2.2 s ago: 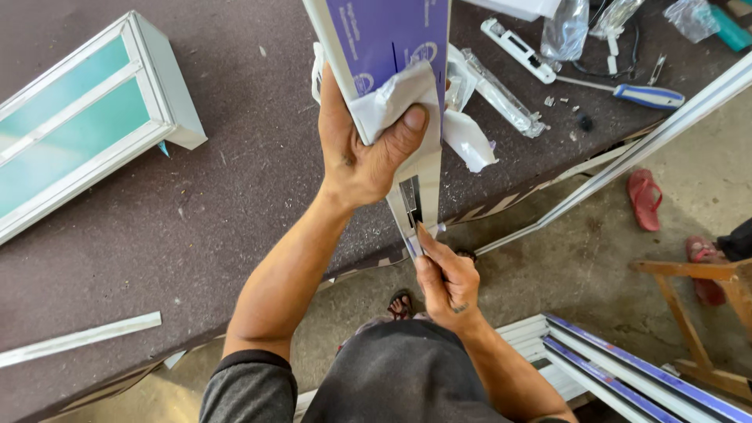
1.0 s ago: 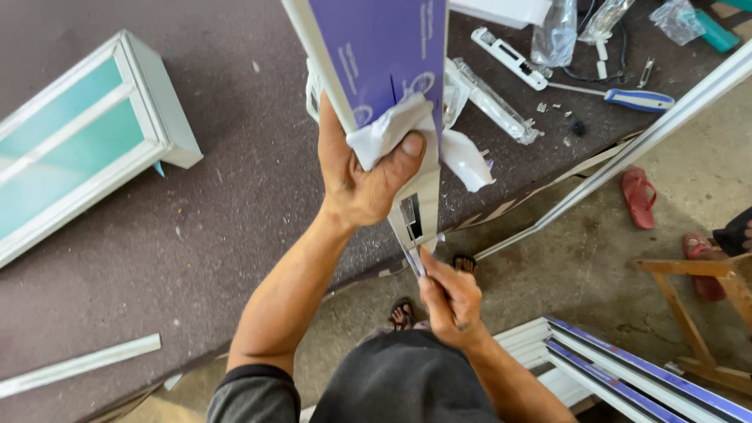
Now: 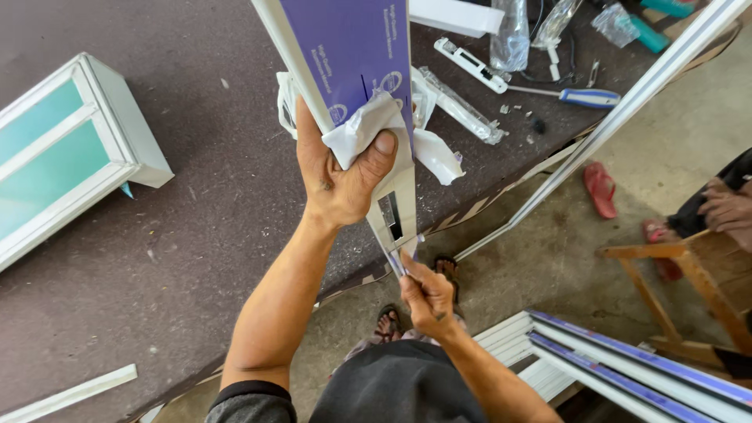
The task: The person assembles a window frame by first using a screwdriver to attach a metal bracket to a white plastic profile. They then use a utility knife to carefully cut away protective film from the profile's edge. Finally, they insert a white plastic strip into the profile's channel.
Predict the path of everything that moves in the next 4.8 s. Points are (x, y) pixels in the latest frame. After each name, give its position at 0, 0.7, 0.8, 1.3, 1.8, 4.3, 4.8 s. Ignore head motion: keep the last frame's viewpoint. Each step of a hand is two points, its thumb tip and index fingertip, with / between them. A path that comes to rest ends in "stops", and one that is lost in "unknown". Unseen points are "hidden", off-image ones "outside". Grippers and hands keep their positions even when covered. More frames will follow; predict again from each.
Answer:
white slotted window profile with purple film: (398, 123) (400, 129) (397, 132) (394, 153) (410, 162) (398, 167) (391, 156)
thin metal hand file: (399, 251) (400, 259) (391, 245) (400, 274) (412, 277) (405, 261) (411, 257)
left hand: (390, 141)/(348, 84) (392, 147)/(354, 90) (387, 157)/(346, 95) (378, 166)/(333, 116) (392, 167)/(372, 126) (394, 129)/(399, 121) (375, 126)/(376, 130)
right hand: (402, 267)/(400, 239) (402, 276)/(402, 247) (403, 282)/(402, 254) (411, 295)/(405, 269) (417, 291)/(412, 270) (415, 270)/(407, 253) (417, 275)/(413, 255)

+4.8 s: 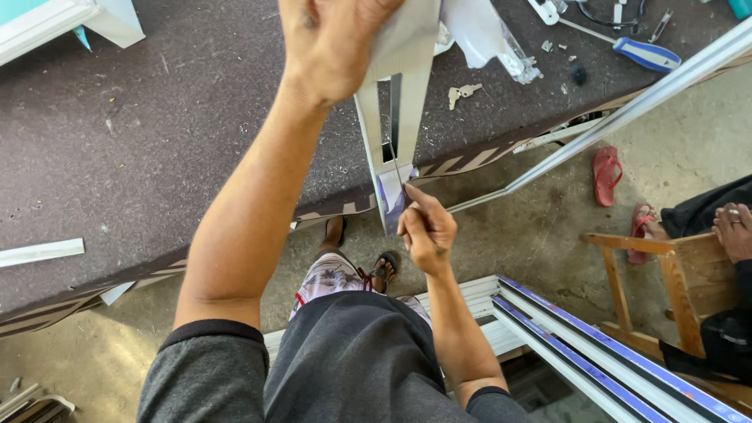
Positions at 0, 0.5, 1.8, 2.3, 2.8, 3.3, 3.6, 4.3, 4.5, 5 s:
white slotted window profile with purple film: (409, 41) (408, 35) (403, 6) (404, 8) (427, 3) outside outside outside outside outside
thin metal hand file: (402, 186) (387, 185) (376, 172) (380, 177) (391, 190) (396, 172) (395, 172) (396, 148) (400, 175) (390, 140)
left hand: outside/(397, 2) outside outside outside (401, 2)/outside outside outside outside outside outside
right hand: (404, 207)/(405, 184) (389, 201)/(390, 178) (380, 200)/(382, 176) (383, 204)/(383, 179) (394, 206)/(394, 183) (398, 197)/(397, 173) (398, 196)/(397, 169) (398, 187)/(400, 158) (401, 182)/(402, 154) (396, 181)/(398, 150)

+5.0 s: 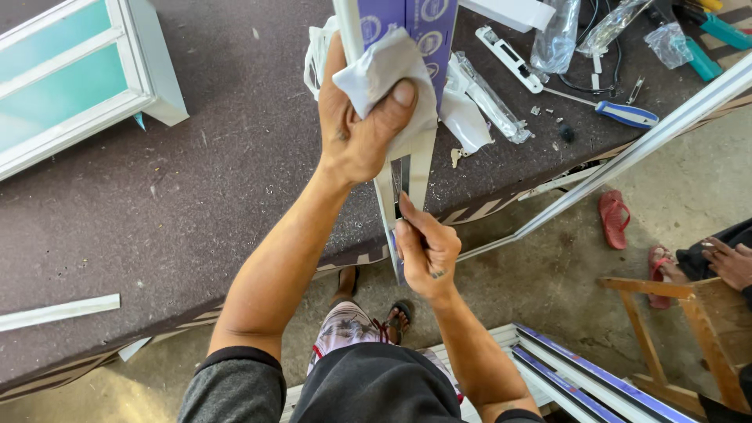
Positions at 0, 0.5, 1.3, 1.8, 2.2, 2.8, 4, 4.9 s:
white slotted window profile with purple film: (424, 88) (420, 94) (406, 100) (405, 100) (403, 103) (398, 101) (427, 97) (416, 107)
thin metal hand file: (398, 201) (399, 217) (390, 209) (387, 203) (385, 200) (379, 198) (403, 228) (398, 241)
left hand: (411, 99)/(394, 49) (404, 102)/(390, 41) (390, 98)/(373, 41) (387, 95)/(379, 41) (385, 98)/(369, 39) (383, 98)/(385, 51) (409, 102)/(390, 51) (397, 106)/(382, 40)
right hand: (405, 236)/(406, 210) (400, 241)/(402, 213) (394, 239)/(396, 211) (391, 237)/(393, 208) (392, 235)/(396, 207) (390, 243)/(395, 219) (404, 249)/(406, 225) (398, 244)/(398, 220)

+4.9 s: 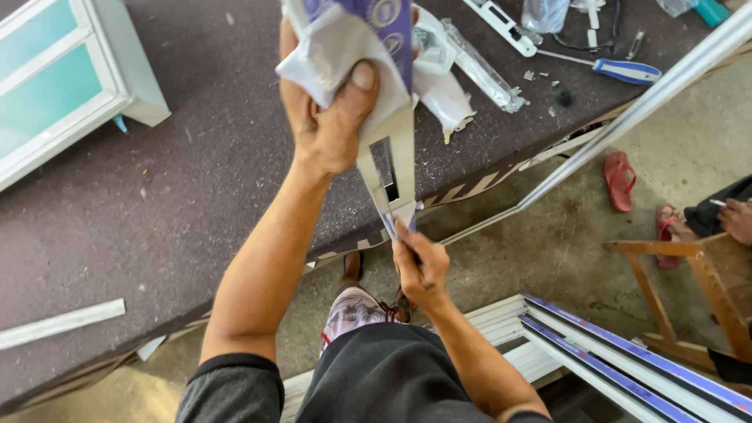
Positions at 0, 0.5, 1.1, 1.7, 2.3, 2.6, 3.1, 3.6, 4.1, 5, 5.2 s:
white slotted window profile with purple film: (391, 80) (377, 80) (408, 88) (413, 101) (367, 112) (346, 112) (333, 111) (350, 111) (349, 111) (351, 109) (356, 105)
thin metal hand file: (392, 223) (375, 188) (408, 230) (411, 230) (398, 236) (391, 235) (374, 208) (387, 232) (381, 225) (368, 198) (387, 224)
left hand: (369, 81)/(347, 10) (355, 75)/(341, 13) (385, 63)/(385, 70) (393, 73)/(393, 80) (326, 84)/(301, 66) (302, 91)/(276, 68) (284, 86)/(273, 62) (314, 87)/(327, 49) (311, 91)/(323, 48) (320, 88)/(326, 45) (324, 88)/(339, 43)
right hand: (393, 226)/(390, 201) (390, 240)/(392, 216) (417, 253)/(411, 233) (416, 244)/(409, 227) (397, 249)/(392, 231) (392, 250)/(391, 230) (390, 247)/(387, 228) (396, 254)/(392, 236) (393, 252)/(388, 233) (380, 236)/(378, 217) (381, 234)/(379, 216)

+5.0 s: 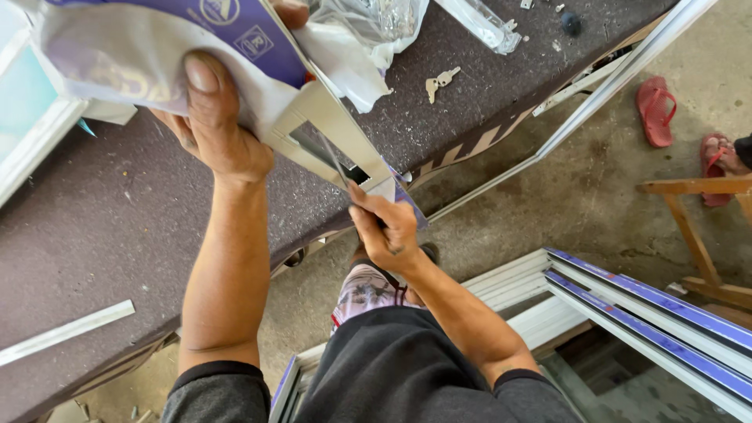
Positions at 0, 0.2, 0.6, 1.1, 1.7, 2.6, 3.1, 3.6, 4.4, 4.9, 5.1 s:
white slotted window profile with purple film: (266, 92) (268, 86) (270, 83) (272, 83) (330, 70) (386, 28) outside (412, 15) (353, 70) (312, 76) (305, 81)
thin metal hand file: (345, 177) (367, 204) (361, 198) (344, 173) (406, 206) (407, 186) (431, 180) (417, 186) (408, 202) (401, 203) (396, 201)
left hand: (209, 75)/(215, 13) (214, 73)/(230, 8) (219, 76)/(239, 10) (233, 78)/(248, 22) (294, 52)/(314, 42) unknown
right hand: (364, 216)/(358, 197) (363, 215)/(357, 197) (363, 213)/(358, 195) (378, 222)/(374, 201) (419, 226)/(409, 212) (445, 226)/(418, 193) (466, 207)/(447, 185) (441, 217)/(434, 199) (412, 220)/(404, 224) (407, 219)/(407, 232) (405, 214)/(405, 229)

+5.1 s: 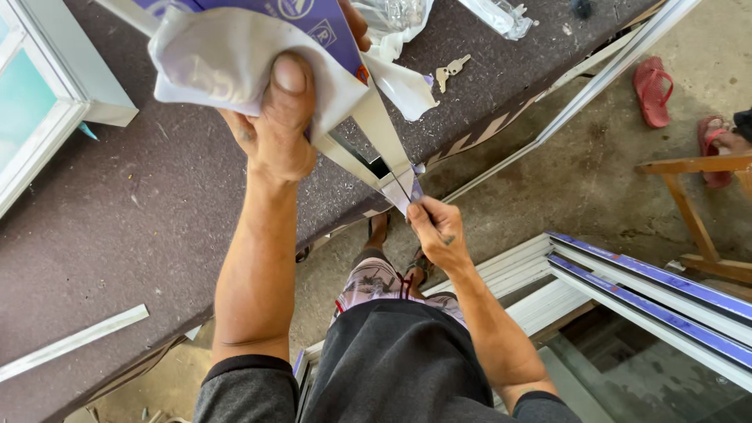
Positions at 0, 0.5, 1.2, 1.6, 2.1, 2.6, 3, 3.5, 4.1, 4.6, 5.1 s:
white slotted window profile with purple film: (331, 80) (329, 83) (316, 90) (322, 92) (325, 89) (325, 92) (334, 87) (334, 86) (340, 88) (375, 50) outside
thin metal hand file: (404, 193) (404, 189) (387, 186) (392, 190) (401, 193) (403, 201) (410, 196) (399, 184) (398, 178) (426, 191) (453, 164)
left hand: (294, 76)/(320, 14) (297, 92)/(326, 22) (280, 104)/(323, 30) (286, 106)/(331, 49) (294, 99)/(330, 40) (300, 98)/(330, 37) (307, 95)/(332, 30) (315, 93)/(332, 26) (326, 95)/(344, 42) (372, 87)/(358, 25) (443, 60)/outside
right hand: (414, 205)/(414, 220) (407, 201)/(407, 212) (397, 203)/(396, 214) (401, 201)/(396, 212) (407, 204)/(403, 219) (412, 208)/(407, 223) (413, 206)/(410, 222) (411, 200)/(407, 216) (416, 202)/(411, 219) (431, 198)/(427, 216) (457, 183)/(454, 203)

